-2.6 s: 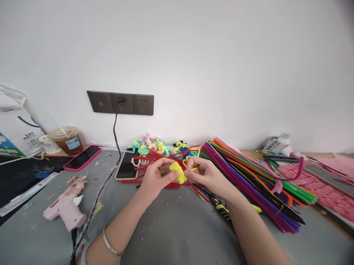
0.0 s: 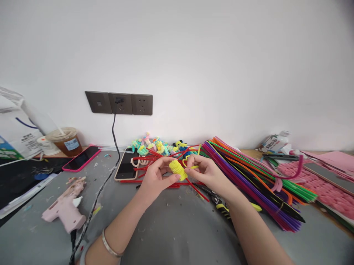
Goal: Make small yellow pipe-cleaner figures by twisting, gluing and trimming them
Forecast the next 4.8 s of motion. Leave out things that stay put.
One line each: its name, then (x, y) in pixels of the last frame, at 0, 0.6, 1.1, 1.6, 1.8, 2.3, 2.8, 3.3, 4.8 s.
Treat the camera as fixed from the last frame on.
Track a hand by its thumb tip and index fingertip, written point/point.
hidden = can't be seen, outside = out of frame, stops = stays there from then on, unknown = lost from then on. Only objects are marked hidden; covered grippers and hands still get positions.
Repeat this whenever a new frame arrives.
yellow pipe-cleaner figure: (178, 170) (177, 169) (178, 168) (177, 166) (176, 164) (173, 162) (161, 155) (169, 163) (178, 173)
left hand: (181, 175)/(176, 163) (179, 173)/(176, 160) (178, 171)/(175, 158) (176, 168)/(173, 157) (175, 168)/(171, 157) (174, 166)/(168, 157) (164, 158)/(154, 153) (172, 167)/(164, 159) (181, 175)/(176, 170)
right hand: (183, 168)/(191, 171) (186, 166)/(188, 167) (186, 162)/(183, 164) (185, 161)/(189, 164) (183, 161)/(187, 165) (177, 163)/(180, 168) (168, 171)/(170, 173) (179, 164)/(183, 170) (181, 162)/(183, 167)

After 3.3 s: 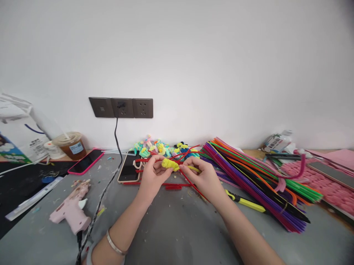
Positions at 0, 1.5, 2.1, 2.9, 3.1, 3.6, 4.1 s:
yellow pipe-cleaner figure: (170, 165) (179, 174) (173, 171) (179, 173) (178, 172) (174, 167) (163, 159)
left hand: (174, 168)/(165, 161) (183, 176)/(178, 172) (179, 172)/(172, 169) (183, 179)/(177, 171) (183, 176)/(176, 170) (176, 168)/(172, 165) (165, 159)/(159, 158)

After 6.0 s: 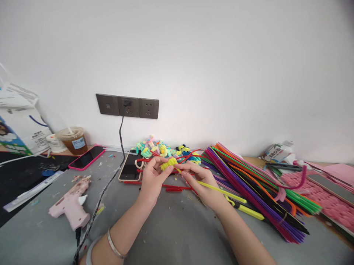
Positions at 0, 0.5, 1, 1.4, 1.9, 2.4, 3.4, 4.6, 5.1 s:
yellow pipe-cleaner figure: (169, 163) (170, 163) (173, 165) (183, 177) (186, 182) (178, 172) (187, 183) (173, 167) (172, 166)
left hand: (173, 165)/(167, 162) (174, 165)/(166, 161) (176, 168)/(170, 163) (186, 181)/(181, 170) (190, 187)/(185, 174) (184, 175)/(176, 169) (192, 188)/(179, 180) (178, 169)/(175, 162) (176, 168)/(172, 162)
right hand: (182, 171)/(174, 169) (186, 167)/(181, 169) (192, 165)/(187, 171) (192, 164)/(192, 175) (189, 165)/(191, 175) (191, 169)/(186, 169) (189, 165)/(188, 168) (180, 170)/(179, 173) (184, 171)/(181, 172)

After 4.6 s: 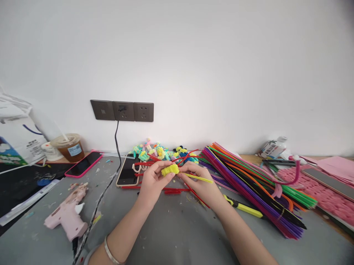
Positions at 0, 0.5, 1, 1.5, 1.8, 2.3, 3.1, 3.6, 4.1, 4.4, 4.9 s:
yellow pipe-cleaner figure: (170, 170) (169, 169) (179, 182) (181, 182) (177, 175) (173, 170) (175, 171) (172, 169) stops
left hand: (175, 172)/(171, 164) (173, 171)/(169, 164) (183, 187)/(180, 176) (183, 187)/(179, 176) (179, 178)/(174, 170) (174, 172)/(168, 166) (177, 173)/(173, 166) (174, 170)/(169, 165) (170, 171)/(166, 163) (172, 170)/(167, 163) (174, 172)/(166, 167)
right hand: (177, 173)/(177, 176) (181, 173)/(178, 174) (184, 174)/(189, 181) (184, 171)/(190, 176) (183, 169)/(189, 174) (184, 170)/(181, 171) (183, 171)/(185, 172) (186, 167)/(188, 170) (191, 167)/(191, 172) (191, 168)/(190, 174) (189, 173)/(191, 177)

